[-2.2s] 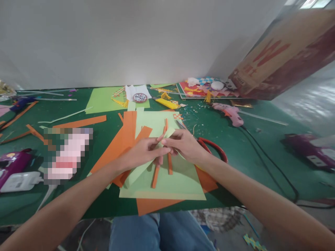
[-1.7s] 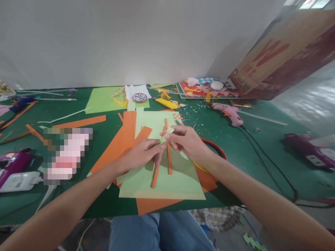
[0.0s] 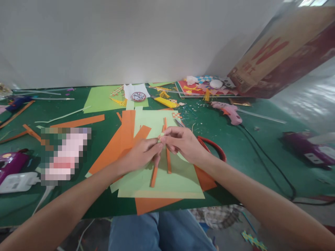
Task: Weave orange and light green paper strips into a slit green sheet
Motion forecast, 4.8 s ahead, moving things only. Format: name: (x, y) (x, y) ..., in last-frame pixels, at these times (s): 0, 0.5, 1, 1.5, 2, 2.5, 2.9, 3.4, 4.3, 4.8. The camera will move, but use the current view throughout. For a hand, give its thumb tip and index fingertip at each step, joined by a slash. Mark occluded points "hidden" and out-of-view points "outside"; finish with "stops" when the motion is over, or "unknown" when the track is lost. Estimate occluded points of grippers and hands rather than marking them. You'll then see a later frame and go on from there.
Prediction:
light green paper strip: (160, 142) (160, 142) (161, 141) (162, 141) (164, 138) (165, 137) (168, 131) (167, 135) (167, 131) (167, 132)
right hand: (159, 138)/(162, 140) (159, 140)/(164, 142) (160, 136)/(168, 141) (161, 135)/(168, 140) (165, 131)/(176, 139) (166, 130)/(177, 138) (160, 138)/(171, 144) stops

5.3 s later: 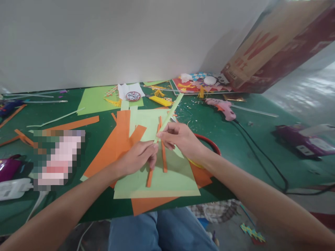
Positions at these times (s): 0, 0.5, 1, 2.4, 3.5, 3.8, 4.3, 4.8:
light green paper strip: (161, 130) (164, 126) (167, 123) (172, 117) (178, 112) (175, 111) (180, 111) (180, 104)

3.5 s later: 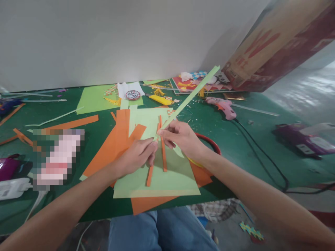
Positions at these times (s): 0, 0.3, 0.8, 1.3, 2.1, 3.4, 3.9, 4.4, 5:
light green paper strip: (178, 111) (175, 109) (180, 110) (180, 103) (176, 104) (191, 105) (196, 107) (188, 108) (188, 112)
right hand: (156, 130)/(166, 137) (152, 138)/(162, 140) (153, 134)/(164, 138) (155, 133)/(162, 139) (153, 139)/(161, 141) (153, 142)/(160, 145) (153, 142)/(162, 144) (153, 143)/(162, 145) (156, 138)/(167, 144)

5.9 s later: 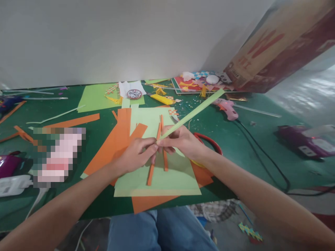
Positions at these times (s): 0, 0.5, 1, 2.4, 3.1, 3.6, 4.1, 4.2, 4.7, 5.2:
light green paper strip: (186, 119) (179, 119) (176, 123) (171, 129) (168, 130) (165, 132) (163, 134) (162, 134) (160, 137) (160, 138)

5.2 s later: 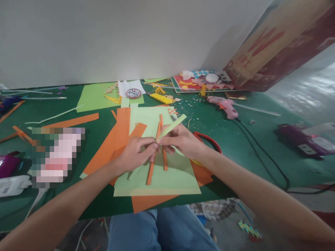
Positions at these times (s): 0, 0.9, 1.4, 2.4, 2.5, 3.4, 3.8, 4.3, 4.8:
light green paper strip: (160, 137) (158, 138) (156, 142) (153, 147) (153, 147) (144, 161) (143, 164) (141, 168) (139, 171)
right hand: (156, 142)/(162, 147) (155, 142)/(163, 144) (154, 142)/(166, 150) (155, 141)/(167, 149) (156, 140)/(169, 148) (159, 137)/(169, 141) (155, 140)/(165, 144) (156, 139)/(169, 142) (158, 137)/(164, 140)

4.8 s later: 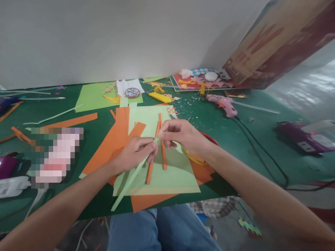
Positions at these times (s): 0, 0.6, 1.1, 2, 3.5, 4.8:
light green paper strip: (138, 171) (137, 175) (136, 172) (134, 171) (141, 165) (141, 165)
right hand: (156, 137)/(163, 139) (154, 138)/(162, 142) (156, 132)/(162, 138) (165, 138)/(166, 140) (156, 139)/(167, 141) (152, 139)/(165, 140)

